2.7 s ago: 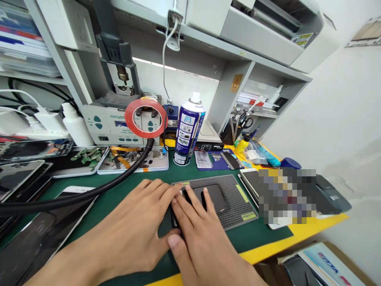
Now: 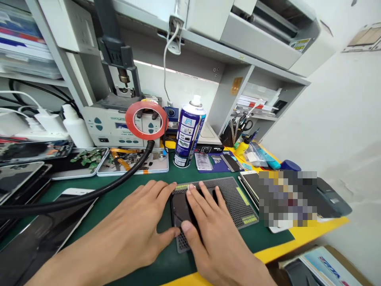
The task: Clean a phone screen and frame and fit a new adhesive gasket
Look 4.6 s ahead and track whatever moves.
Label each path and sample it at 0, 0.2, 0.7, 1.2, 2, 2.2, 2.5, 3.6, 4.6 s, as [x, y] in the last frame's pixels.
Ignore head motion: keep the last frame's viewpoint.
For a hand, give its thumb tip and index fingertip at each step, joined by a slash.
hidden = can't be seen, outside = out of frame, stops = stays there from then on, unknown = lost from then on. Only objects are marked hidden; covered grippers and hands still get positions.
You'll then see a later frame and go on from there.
small white cleaning wipe: [190, 188] [175, 190] [171, 202] [174, 214] [225, 208] [227, 208] [226, 205] [226, 203] [220, 189]
left hand: [173, 221]/[178, 187] [163, 219]/[175, 185] [169, 221]/[175, 185] [167, 228]/[175, 196] [170, 230]/[174, 195] stops
right hand: [186, 224]/[185, 192] [169, 228]/[169, 194] [166, 247]/[161, 211] [163, 269]/[166, 225] [233, 238]/[223, 208] [235, 239]/[226, 208] [234, 233]/[223, 204] [234, 231]/[222, 205] [225, 216]/[216, 193]

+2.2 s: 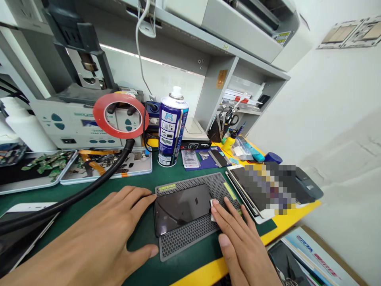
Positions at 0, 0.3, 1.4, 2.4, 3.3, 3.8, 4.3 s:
small white cleaning wipe: [213, 207] [212, 203] [213, 201] [207, 187] [214, 205] [207, 188] [201, 182]
right hand: [222, 237]/[212, 207] [221, 230]/[210, 203] [220, 229]/[208, 204] [212, 214]/[203, 191] [218, 235]/[210, 208] [210, 218]/[203, 192] [199, 211]/[197, 185]

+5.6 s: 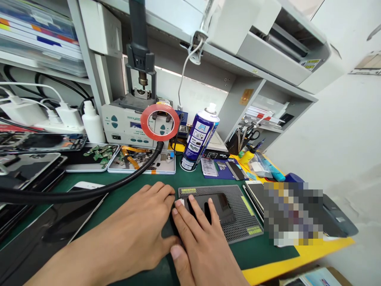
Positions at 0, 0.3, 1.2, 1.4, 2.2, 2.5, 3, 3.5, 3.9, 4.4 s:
small white cleaning wipe: [180, 203] [181, 213] [226, 213] [230, 213] [231, 215] [233, 217] [232, 218] [227, 207] [223, 196] [233, 219]
left hand: [173, 230]/[178, 209] [174, 229]/[180, 206] [174, 232]/[181, 199] stops
right hand: [172, 246]/[169, 212] [169, 261]/[169, 225] [231, 242]/[221, 212] [238, 241]/[228, 210] [244, 244]/[233, 216] [242, 241]/[232, 217] [236, 242]/[231, 214] [229, 224]/[224, 202] [223, 209]/[221, 192] [236, 239]/[229, 213]

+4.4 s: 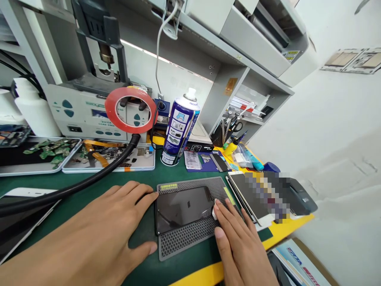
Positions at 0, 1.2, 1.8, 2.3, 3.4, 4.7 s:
small white cleaning wipe: [215, 211] [199, 190] [157, 191] [155, 194] [174, 223] [210, 202]
left hand: [149, 235]/[159, 198] [151, 236]/[159, 202] [146, 234]/[154, 212] [139, 235]/[153, 211] [150, 235]/[160, 200] [155, 232]/[161, 195]
right hand: [217, 231]/[211, 206] [198, 206]/[196, 186] [151, 226]/[152, 195] [143, 236]/[145, 202] [167, 264]/[163, 230] [215, 224]/[207, 198]

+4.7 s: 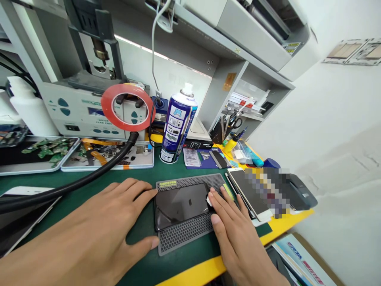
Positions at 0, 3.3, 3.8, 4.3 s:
clear plastic film sheet: hidden [197, 125] [198, 124] [200, 117]
right hand: [214, 219]/[206, 194] [205, 129]/[208, 127] [201, 120]/[203, 121] [203, 117]/[205, 117]

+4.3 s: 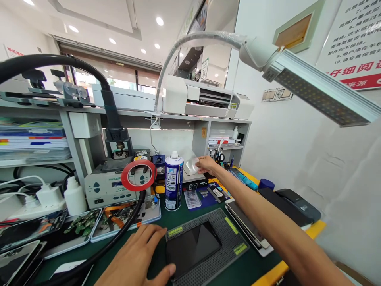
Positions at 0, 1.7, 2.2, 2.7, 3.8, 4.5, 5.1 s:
clear plastic film sheet: [190, 162] [174, 213] [174, 213] [173, 212] [174, 203] [174, 208] [171, 222]
left hand: [168, 259]/[168, 229] [161, 224]/[166, 222] [159, 224]/[164, 223] [159, 224]/[163, 221] [156, 219]/[159, 214] [158, 220]/[162, 220] [158, 228]/[160, 209]

